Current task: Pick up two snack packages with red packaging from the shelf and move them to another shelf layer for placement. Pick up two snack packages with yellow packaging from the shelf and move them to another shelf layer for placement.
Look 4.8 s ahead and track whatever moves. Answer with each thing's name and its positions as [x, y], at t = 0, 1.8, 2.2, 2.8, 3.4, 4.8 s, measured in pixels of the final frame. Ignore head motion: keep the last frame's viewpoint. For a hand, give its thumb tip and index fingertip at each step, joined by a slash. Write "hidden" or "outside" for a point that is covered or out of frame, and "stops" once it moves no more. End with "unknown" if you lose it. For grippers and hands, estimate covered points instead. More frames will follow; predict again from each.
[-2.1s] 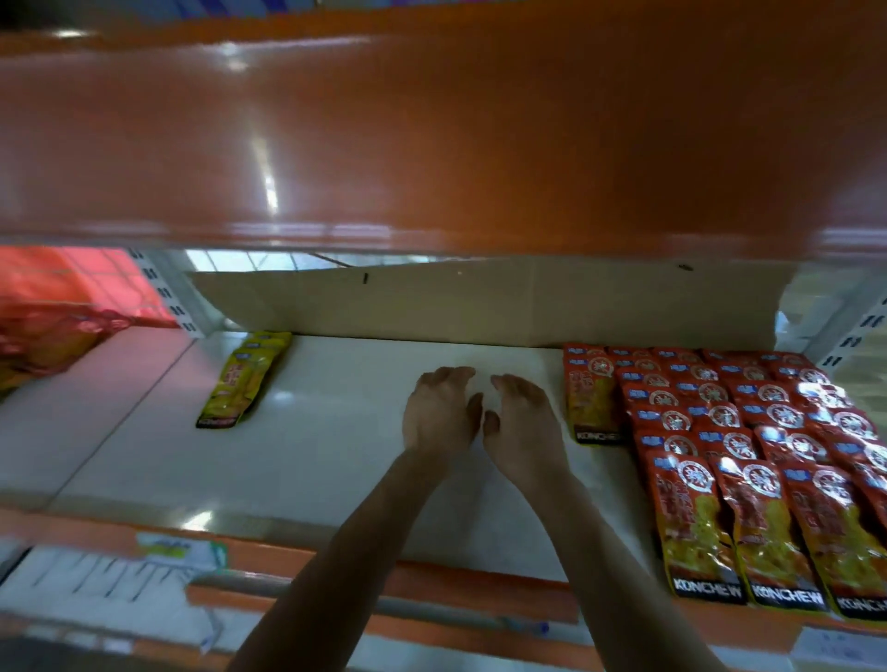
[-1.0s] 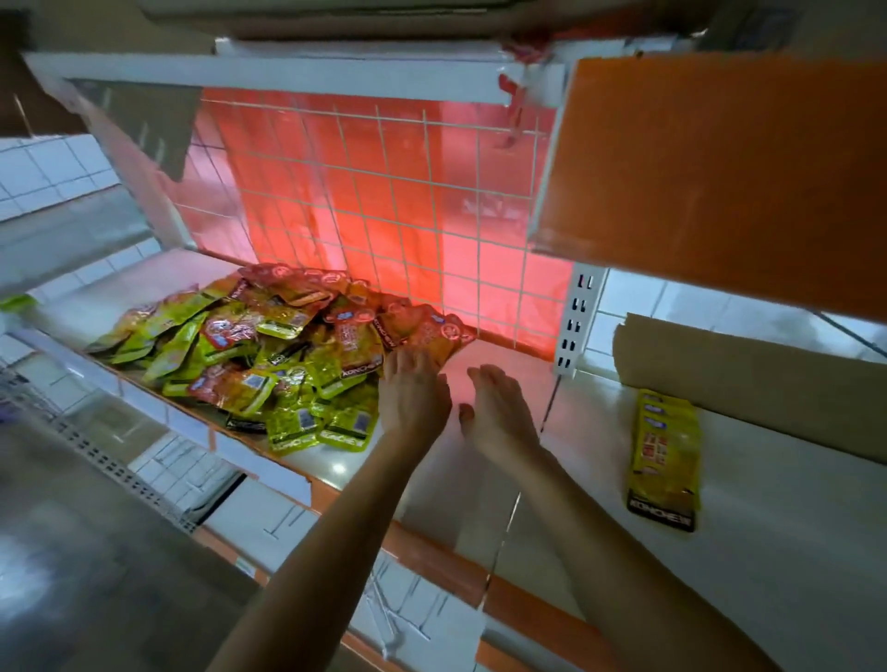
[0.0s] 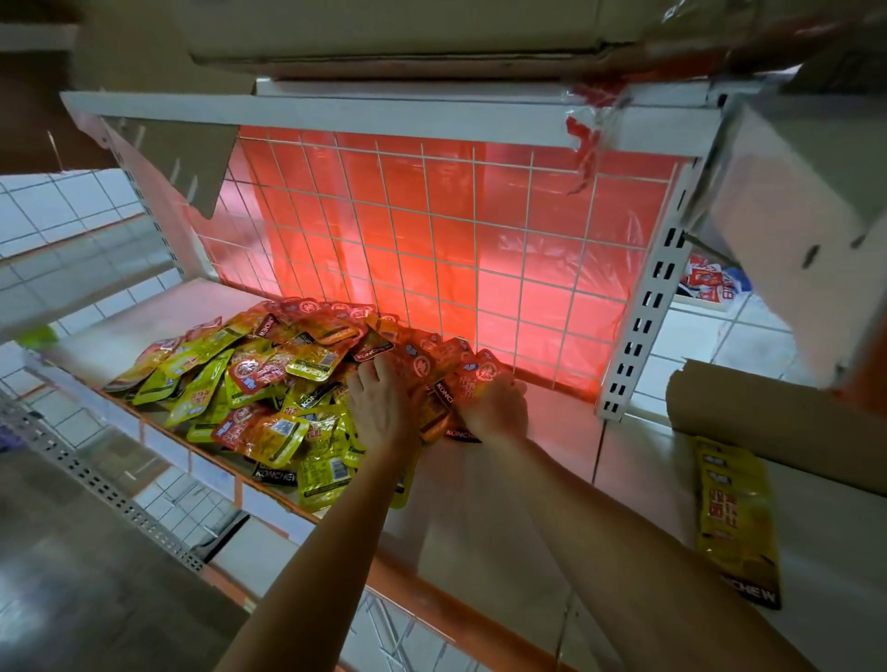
red snack packet: [413, 374] outside outside outside outside outside
red snack packet: [470, 387] outside outside outside outside outside
left hand: [423, 388]/[384, 364] outside outside outside outside outside
right hand: [459, 394]/[500, 381] outside outside outside outside outside

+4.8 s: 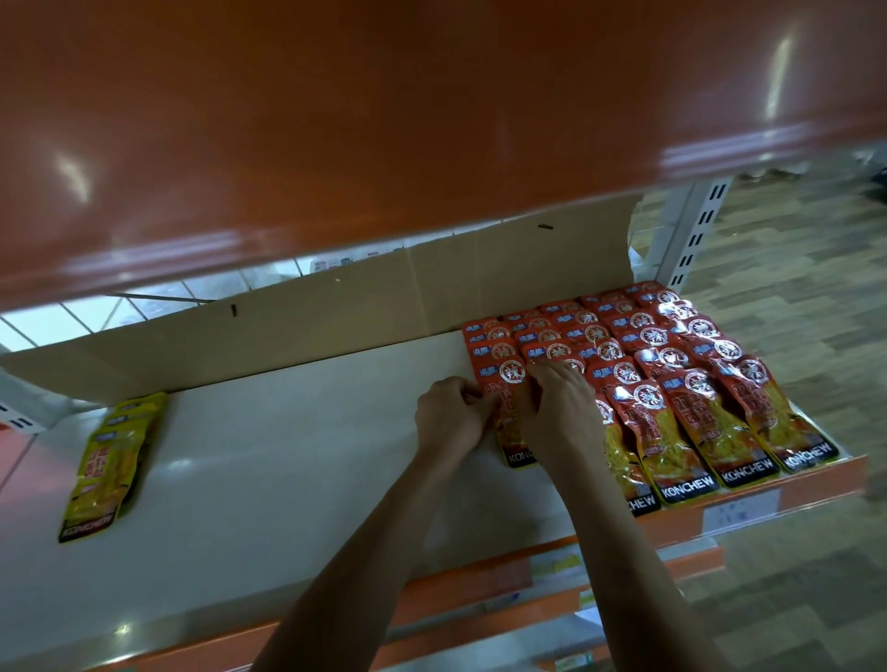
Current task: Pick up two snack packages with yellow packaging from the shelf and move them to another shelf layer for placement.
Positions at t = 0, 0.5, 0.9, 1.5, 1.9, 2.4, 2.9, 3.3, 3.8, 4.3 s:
red snack packet: hidden hidden hidden outside outside outside outside outside [81, 447] [317, 427]
red snack packet: hidden hidden hidden outside outside outside outside outside [137, 449] [367, 425]
left hand: [497, 384]/[482, 389] [453, 385]/[439, 372] [300, 414]/[287, 390] outside outside outside outside outside [66, 446]/[84, 446] [301, 411]/[315, 420]
right hand: [526, 388]/[526, 379] [475, 394]/[481, 362] [316, 421]/[321, 382] outside outside outside outside outside [134, 439]/[141, 425] [360, 416]/[371, 402]

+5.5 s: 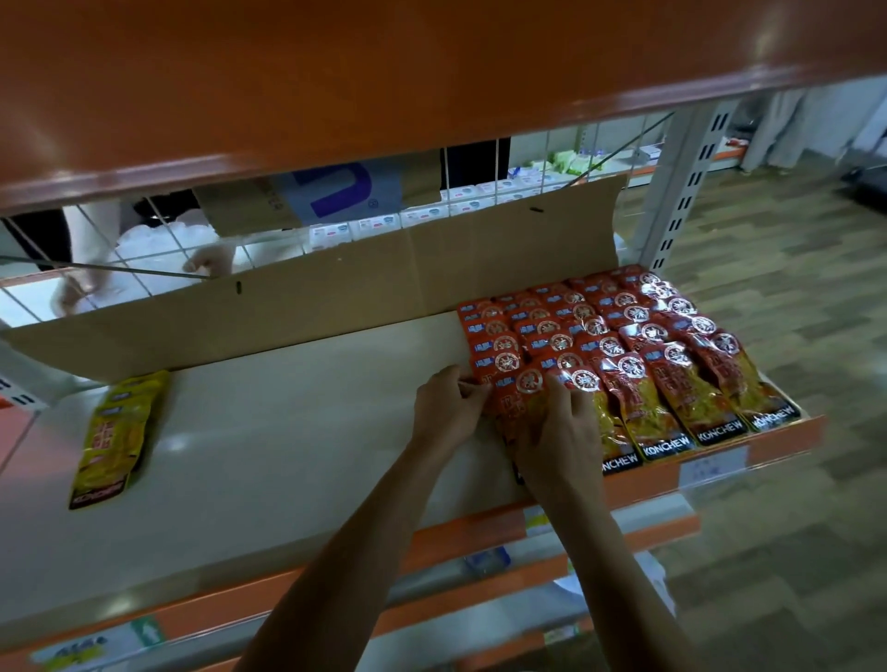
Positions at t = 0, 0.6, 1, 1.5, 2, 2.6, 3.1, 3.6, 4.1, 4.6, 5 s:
red snack packet: [524, 412] [525, 419] [523, 418] [538, 434] hidden hidden hidden hidden hidden hidden hidden
left hand: [489, 378]/[479, 374] [494, 382]/[480, 377] [494, 382]/[481, 377] [427, 400]/[423, 386] [126, 522]/[114, 485] outside outside outside outside outside outside
right hand: [517, 419]/[550, 372] [508, 429]/[538, 390] [520, 421]/[540, 386] [444, 429]/[457, 391] [151, 543]/[173, 483] outside outside outside outside outside outside

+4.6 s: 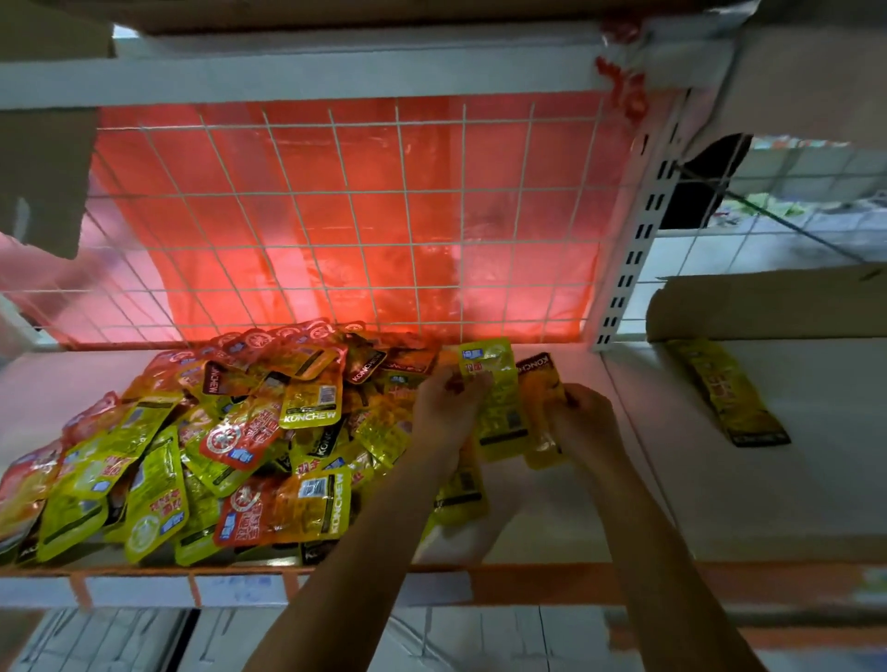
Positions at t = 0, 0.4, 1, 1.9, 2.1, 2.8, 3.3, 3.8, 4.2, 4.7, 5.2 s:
yellow snack packet: [495, 398] [564, 409] [697, 413] [754, 428] [753, 417] [720, 407] [728, 382] stops
yellow snack packet: [542, 406] [636, 417] [813, 410] [867, 431] [847, 428] [774, 426] [764, 434] [776, 437] [787, 422] stops
left hand: [488, 377]/[489, 379] [567, 381]/[571, 393] [708, 382]/[727, 389] [735, 405]/[749, 419] [742, 394]/[745, 403] [717, 381]/[699, 377] [709, 386]/[699, 379] [710, 385]/[697, 379] [637, 406]/[622, 383] [453, 416]/[411, 407] [419, 419]/[379, 408]
right hand: [544, 395]/[537, 406] [646, 419]/[632, 412] [822, 406]/[835, 397] [858, 411]/[845, 408] [836, 413]/[828, 402] [787, 399]/[773, 389] [764, 405]/[765, 398] [772, 398]/[779, 389] [651, 402]/[650, 378] [483, 463]/[470, 439] [430, 501]/[446, 420]

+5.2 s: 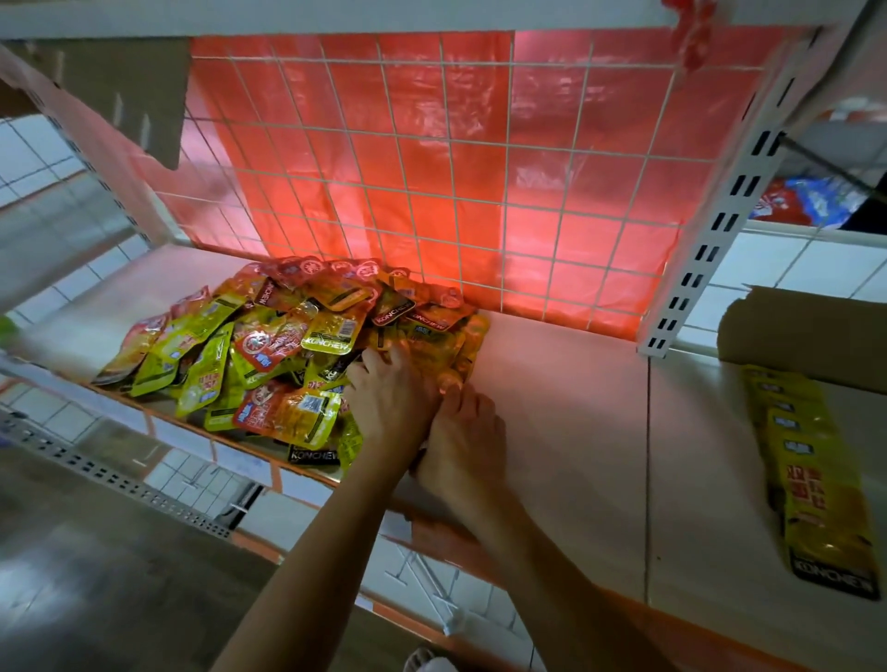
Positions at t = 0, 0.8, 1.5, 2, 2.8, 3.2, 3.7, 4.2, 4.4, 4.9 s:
yellow snack packet: hidden [556, 401] [761, 474] [846, 559] [875, 599] [880, 601] [848, 590] stops
yellow snack packet: hidden [618, 426] [842, 520] [868, 552] hidden hidden hidden hidden hidden hidden
yellow snack packet: hidden [439, 404] [439, 404] [439, 404] [439, 404] [439, 404] [439, 404] [467, 394] [479, 390] [510, 379]
yellow snack packet: hidden hidden [494, 375] [494, 375] [494, 375] [494, 375] [494, 375] [494, 375] [495, 361] [535, 353]
left hand: [421, 371]/[389, 352] [524, 410]/[546, 374] [713, 424]/[720, 437] [775, 496]/[782, 512] [801, 528]/[796, 516] [802, 505]/[776, 503] [669, 435]/[654, 412] [464, 386]/[442, 362] [461, 386]/[419, 370] [517, 384]/[513, 365]
right hand: [406, 447]/[446, 379] [623, 428]/[618, 412] [854, 513]/[862, 514] [849, 522]/[869, 535] [872, 535]/[881, 536] outside/[886, 515] [702, 455]/[695, 447] [499, 399]/[511, 376] [485, 379]/[496, 361] [512, 356]/[509, 364]

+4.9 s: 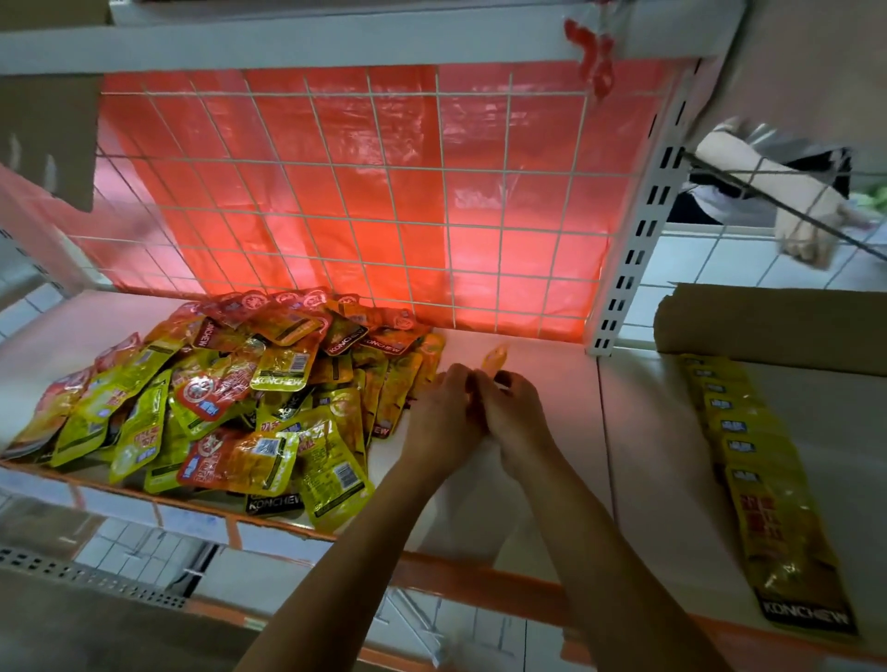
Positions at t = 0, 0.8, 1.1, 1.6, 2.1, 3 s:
yellow snack packet: [471, 395] [661, 399] [669, 396] [674, 387] [665, 381] [665, 357]
yellow snack packet: [492, 366] [750, 370] [779, 397] [763, 407] [736, 387] [666, 400]
left hand: [479, 398]/[473, 380] [635, 419]/[646, 387] [659, 399]/[648, 380] [668, 383]/[650, 366] [660, 386]/[636, 358] [671, 396]/[660, 375]
right hand: [471, 372]/[469, 380] [755, 369]/[743, 369] [799, 393]/[781, 392] [787, 396]/[794, 378] [734, 391]/[736, 365] [699, 407]/[698, 383]

